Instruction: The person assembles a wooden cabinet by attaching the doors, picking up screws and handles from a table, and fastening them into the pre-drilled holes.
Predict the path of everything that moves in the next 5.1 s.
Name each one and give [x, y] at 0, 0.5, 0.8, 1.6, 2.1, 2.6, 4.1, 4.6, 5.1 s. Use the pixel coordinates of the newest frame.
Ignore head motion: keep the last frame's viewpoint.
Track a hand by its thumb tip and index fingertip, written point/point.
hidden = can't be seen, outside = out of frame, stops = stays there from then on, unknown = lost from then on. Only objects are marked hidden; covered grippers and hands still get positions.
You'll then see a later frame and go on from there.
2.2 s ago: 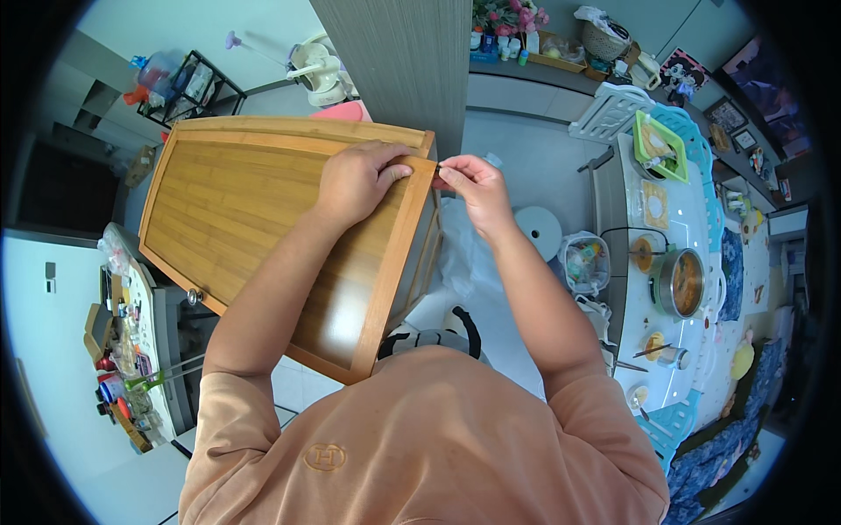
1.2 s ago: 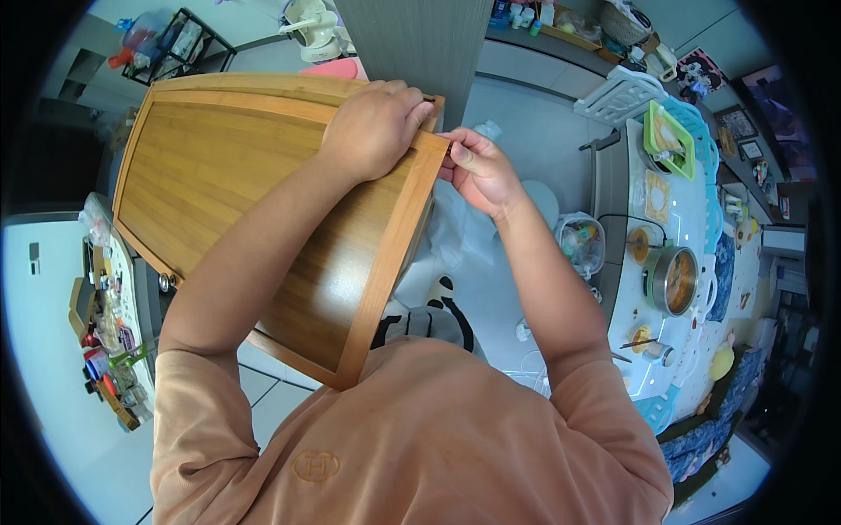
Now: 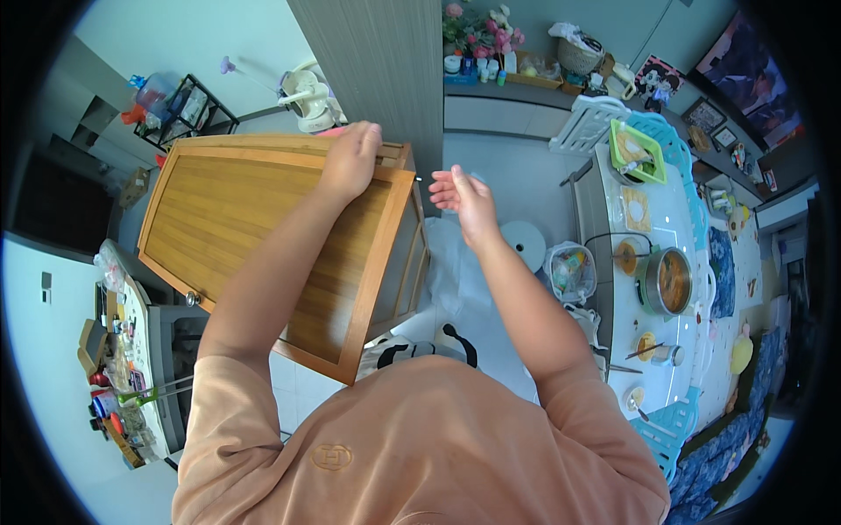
wooden cabinet door with metal knob: [269, 239] [269, 239] [269, 239] [261, 215] [317, 201] [304, 255] [265, 257] [262, 255] [257, 256]
small black hinge pin: hidden [285, 200] [186, 250] [149, 243] [190, 161] [215, 159] [201, 171] stops
left hand: [378, 132]/[379, 144] [249, 181]/[292, 166] [173, 254]/[185, 225] [144, 242]/[147, 238] [188, 166]/[190, 162] [211, 163]/[213, 158] [197, 175]/[198, 169] [196, 175]/[196, 168] [202, 175]/[204, 167]
right hand: [454, 168]/[431, 179] [293, 209]/[292, 194] [190, 253]/[190, 244] [171, 196]/[171, 180] [236, 136]/[245, 123] [233, 154]/[239, 154] [201, 157]/[216, 166] [198, 158]/[213, 167] [195, 160]/[207, 172]

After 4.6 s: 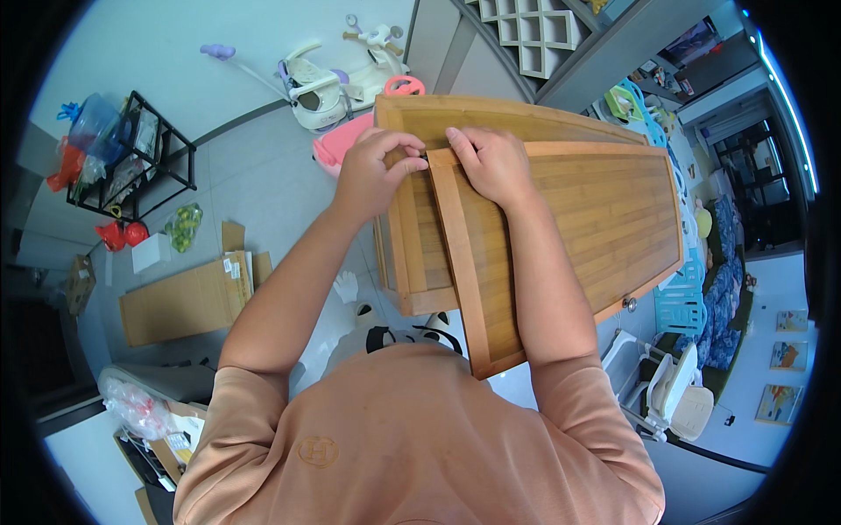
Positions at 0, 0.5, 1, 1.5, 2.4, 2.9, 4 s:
wooden cabinet door with metal knob: [574, 234] [572, 236] [570, 241] [575, 232] [585, 238] [491, 309] [482, 377]
left hand: [421, 164]/[415, 153] [418, 164]/[420, 152] [415, 167]/[422, 150] [429, 171]/[419, 162] [359, 277]/[367, 241] [275, 345]/[287, 325] [368, 356]/[366, 357]
right hand: [451, 133]/[464, 148] [449, 136]/[457, 155] [446, 136]/[452, 155] [454, 124]/[460, 138] [711, 210]/[727, 206] [647, 247]/[632, 249] [590, 344]/[589, 355]

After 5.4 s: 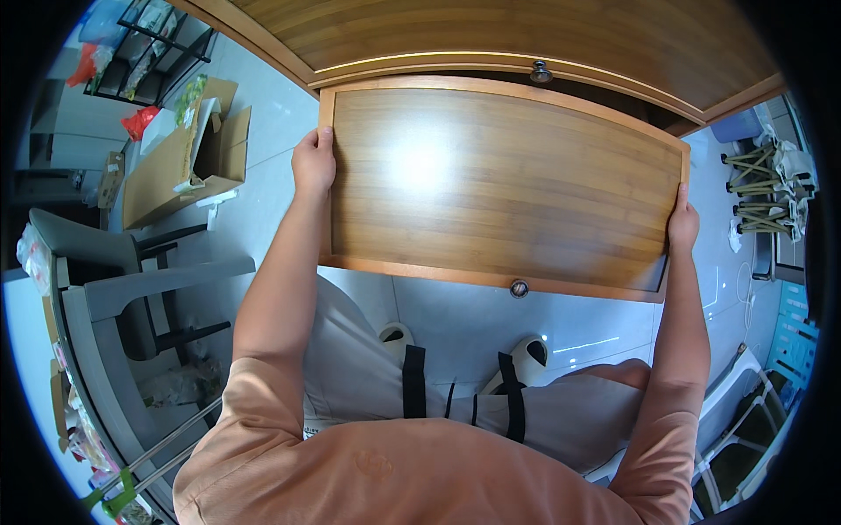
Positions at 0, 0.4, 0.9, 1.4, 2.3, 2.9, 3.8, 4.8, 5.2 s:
wooden cabinet door with metal knob: [506, 181] [507, 179] [517, 179] [544, 175] [548, 176] [545, 178] [541, 174] [506, 133] [511, 119]
left hand: [327, 128]/[333, 135] [325, 124]/[331, 133] [311, 122]/[289, 115] [627, 139]/[639, 122] [656, 120]/[670, 111] [652, 123]/[671, 112] [629, 158]/[647, 147] [430, 156]/[433, 159] [414, 157]/[407, 149]
right hand: [683, 185]/[674, 208] [684, 186]/[674, 206] [670, 175]/[661, 197] [668, 159]/[660, 179] [661, 154]/[649, 177] [662, 155]/[651, 178] [665, 151]/[653, 174] [660, 148]/[650, 162] [610, 169]/[611, 177]

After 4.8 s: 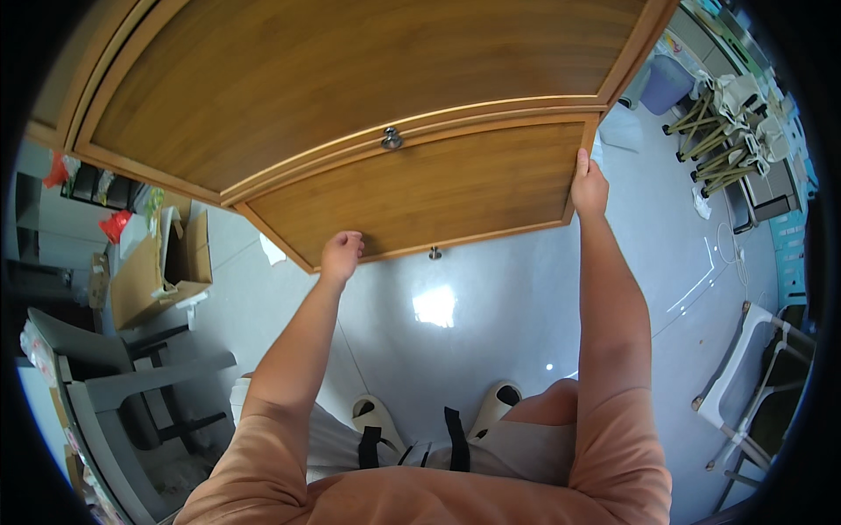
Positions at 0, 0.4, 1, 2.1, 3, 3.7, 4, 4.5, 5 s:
wooden cabinet door with metal knob: [420, 193] [427, 176] [436, 172] [369, 180] [369, 180] [369, 180] [369, 180] hidden hidden
left hand: [356, 235]/[361, 236] [345, 238]/[340, 231] [366, 268]/[357, 259] unknown
right hand: [580, 150]/[578, 168] [539, 192]/[544, 198] [438, 208]/[450, 207] unknown

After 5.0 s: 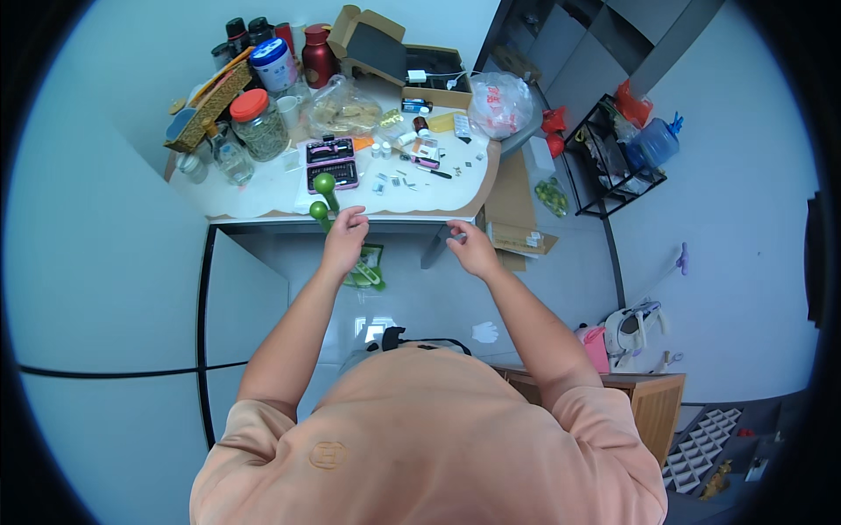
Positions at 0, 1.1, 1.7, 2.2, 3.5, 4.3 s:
small grey metal door catches: [380, 185] [382, 199] [382, 202] [371, 193] [402, 178] [373, 202]
small yellow plastic packet: [405, 138] [405, 138] [394, 137] [442, 165] [374, 177] [374, 177]
left hand: [366, 229]/[364, 212] [391, 210]/[372, 197] [389, 208]/[378, 198] [366, 192]/[370, 188] [396, 178]/[399, 177] [362, 194]/[373, 194]
right hand: [449, 244]/[450, 226] [428, 172]/[425, 164] [395, 154]/[398, 150] [446, 173]/[448, 180] [410, 174]/[408, 173] [386, 193]/[396, 187]

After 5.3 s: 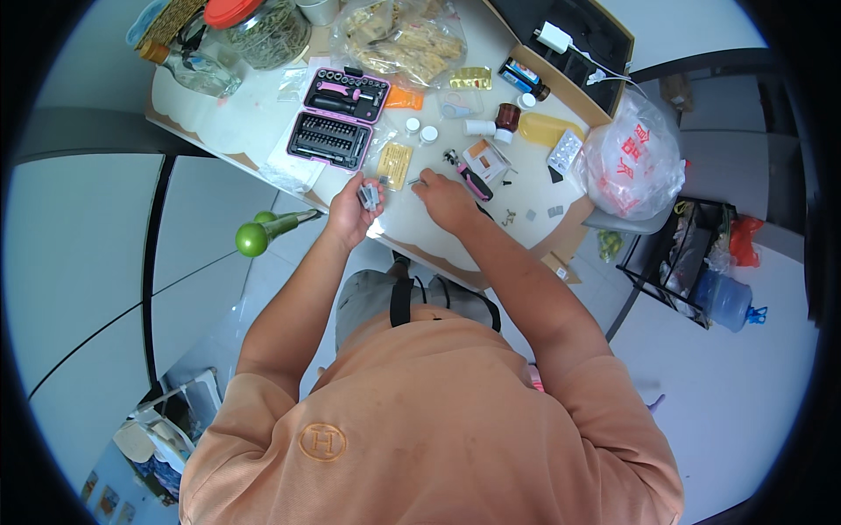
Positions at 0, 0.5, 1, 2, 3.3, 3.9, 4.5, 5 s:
small grey metal door catches: [368, 196] [380, 201] [401, 194] [389, 198] [384, 209] [413, 209] [395, 204] [415, 213]
bunch of silver screws: [417, 182] [434, 200] [424, 185] [425, 201] [387, 213] [422, 208] [403, 202] [422, 211]
left hand: [360, 174]/[374, 184] [381, 176]/[392, 186] [403, 176]/[420, 175] [386, 176]/[401, 180] [383, 187]/[395, 193] [414, 184]/[429, 190] [397, 183]/[412, 189] [419, 194]/[429, 200]
right hand: [429, 200]/[421, 192] [437, 205]/[440, 199] [432, 192]/[435, 188] [425, 211]/[429, 208] [423, 205]/[423, 199] [429, 203]/[433, 196] [454, 220]/[450, 213] [460, 223]/[458, 219]

